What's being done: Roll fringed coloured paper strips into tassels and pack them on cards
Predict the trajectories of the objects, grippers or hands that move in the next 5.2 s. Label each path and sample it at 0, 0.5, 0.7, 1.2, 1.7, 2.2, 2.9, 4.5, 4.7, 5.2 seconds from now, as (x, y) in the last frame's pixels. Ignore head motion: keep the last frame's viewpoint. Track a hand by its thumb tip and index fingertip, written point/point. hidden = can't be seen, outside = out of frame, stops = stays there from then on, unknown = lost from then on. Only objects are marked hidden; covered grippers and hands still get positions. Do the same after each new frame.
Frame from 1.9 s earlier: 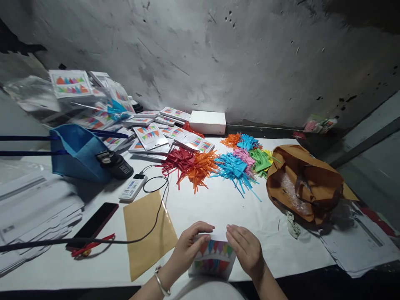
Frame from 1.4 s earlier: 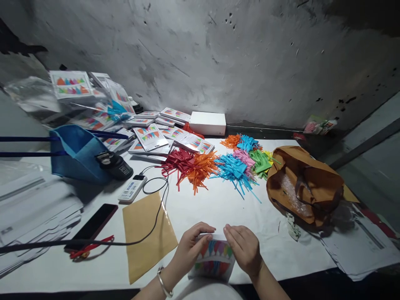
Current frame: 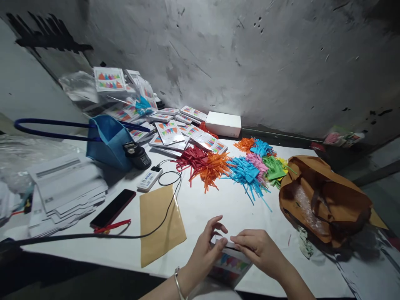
plastic packet with printed tassel garland card: (229, 263) (230, 265) (227, 261) (235, 261) (225, 257) (200, 238) (193, 238) (107, 291) (106, 296) (107, 289)
glossy tan sticker backing sheet: (161, 223) (161, 223) (161, 223) (161, 223) (161, 223) (161, 223) (161, 223) (166, 228) (167, 230) (180, 226)
left hand: (225, 240)/(223, 219) (227, 239)/(225, 219) (220, 231)/(220, 219) (242, 247)/(248, 249) (224, 234)/(230, 232) (196, 209)/(198, 208) (185, 202)/(189, 206) (148, 242)/(153, 239) (149, 246)/(154, 242) (153, 236)/(153, 240)
right hand: (237, 246)/(227, 244) (234, 247)/(224, 243) (246, 246)/(236, 242) (247, 242)/(239, 241) (244, 245)/(239, 237) (196, 255)/(195, 233) (204, 242)/(209, 224) (179, 237)/(183, 224) (180, 238)/(182, 231) (185, 237)/(194, 233)

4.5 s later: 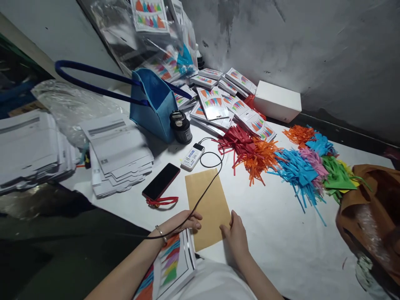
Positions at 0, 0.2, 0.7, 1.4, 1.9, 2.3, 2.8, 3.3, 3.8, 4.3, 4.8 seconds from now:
plastic packet with printed tassel garland card: (170, 265) (170, 269) (173, 269) (186, 266) (186, 262) (186, 261) (186, 262) (213, 253) (265, 256) (274, 259) (271, 257)
glossy tan sticker backing sheet: (208, 208) (208, 210) (223, 211) (223, 214) (222, 211) (223, 209) (220, 201) (220, 193) stops
left hand: (201, 226)/(201, 220) (202, 230)/(202, 223) (208, 225)/(206, 226) (222, 233)/(228, 226) (222, 222)/(226, 223) (223, 220)/(224, 229) (217, 209)/(218, 207) (234, 238)/(237, 232) (320, 267)/(320, 262) (313, 260)/(317, 257) (310, 256)/(313, 254)
right hand: (226, 225)/(229, 212) (228, 227)/(229, 219) (238, 231)/(244, 227) (231, 224)/(228, 221) (233, 224)/(229, 223) (234, 224)/(230, 225) (234, 234)/(239, 219) (253, 244)/(262, 207) (356, 289)/(360, 297) (339, 268)/(346, 277) (323, 261)/(326, 270)

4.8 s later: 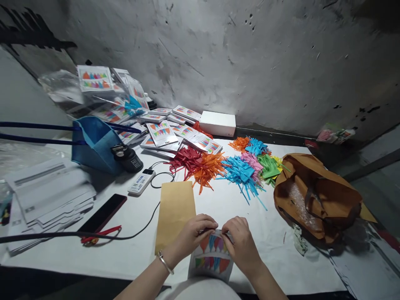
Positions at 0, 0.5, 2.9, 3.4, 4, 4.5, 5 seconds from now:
plastic packet with printed tassel garland card: (212, 256) (214, 256) (208, 117) stops
right hand: (225, 232)/(224, 236) (228, 232)/(223, 228) (293, 232)/(295, 237) (271, 172)/(267, 173) (285, 178)/(281, 178) (280, 178)/(276, 178) (278, 176)/(275, 178)

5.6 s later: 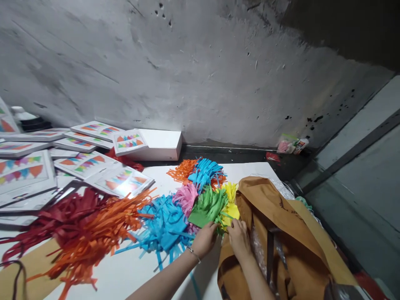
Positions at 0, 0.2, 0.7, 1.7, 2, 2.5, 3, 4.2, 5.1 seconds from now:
yellow fringed paper strip: (231, 209) (231, 209) (230, 211) (232, 209) (233, 210) (238, 208) (261, 206) hidden hidden
left hand: (215, 234)/(221, 227) (215, 236)/(221, 229) (220, 234)/(227, 226) (224, 222)/(226, 228) (221, 218)/(223, 223) (217, 229)/(221, 229) (217, 231)/(219, 231) unknown
right hand: (231, 228)/(227, 232) (229, 229)/(226, 227) (231, 224)/(229, 228) (233, 227)/(243, 218) (242, 222)/(251, 213) (252, 212)/(254, 203) (286, 208)/(289, 192) unknown

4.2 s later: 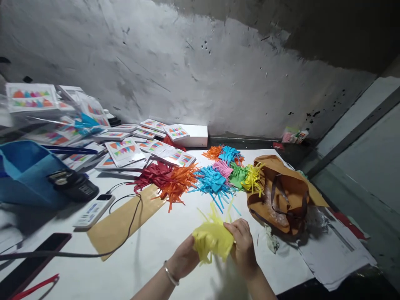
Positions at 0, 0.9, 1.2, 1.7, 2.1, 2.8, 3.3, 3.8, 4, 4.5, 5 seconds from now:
yellow fringed paper strip: (213, 238) (202, 256) (189, 259) (187, 257) (193, 261) (194, 260) (196, 257) (195, 254) (197, 254) (192, 257) (192, 259)
left hand: (196, 236)/(214, 232) (166, 267)/(167, 265) (172, 289)/(180, 274) (183, 284)/(191, 277) (183, 284)/(192, 277) (185, 276)/(191, 275) (186, 252)/(187, 259) (186, 247)/(186, 248) (189, 258)/(193, 256) (187, 258)/(191, 259) (184, 258)/(188, 260)
right hand: (232, 232)/(224, 224) (216, 267)/(207, 263) (196, 278)/(190, 270) (196, 271)/(193, 258) (234, 245)/(239, 235) (205, 274)/(203, 276) (209, 249)/(210, 257) (208, 248)/(210, 253) (208, 248)/(209, 252) (204, 258)/(197, 250) (201, 256)/(200, 258)

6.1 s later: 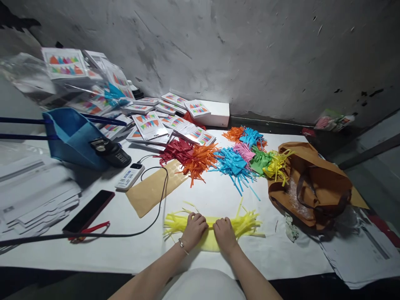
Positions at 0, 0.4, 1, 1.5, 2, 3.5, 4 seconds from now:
yellow fringed paper strip: (211, 228) (213, 229) (210, 229) (213, 229) (214, 229) (224, 230) (247, 223)
left hand: (206, 225)/(208, 228) (205, 221)/(204, 224) (206, 224)/(208, 226) (205, 223)/(206, 226) (208, 223)/(209, 228) (269, 230)/(262, 234) (291, 227)/(283, 231)
right hand: (216, 227)/(215, 230) (226, 222)/(225, 224) (212, 224)/(212, 226) (222, 225)/(220, 227) (224, 222)/(220, 224) (267, 232)/(263, 228) (282, 231)/(282, 223)

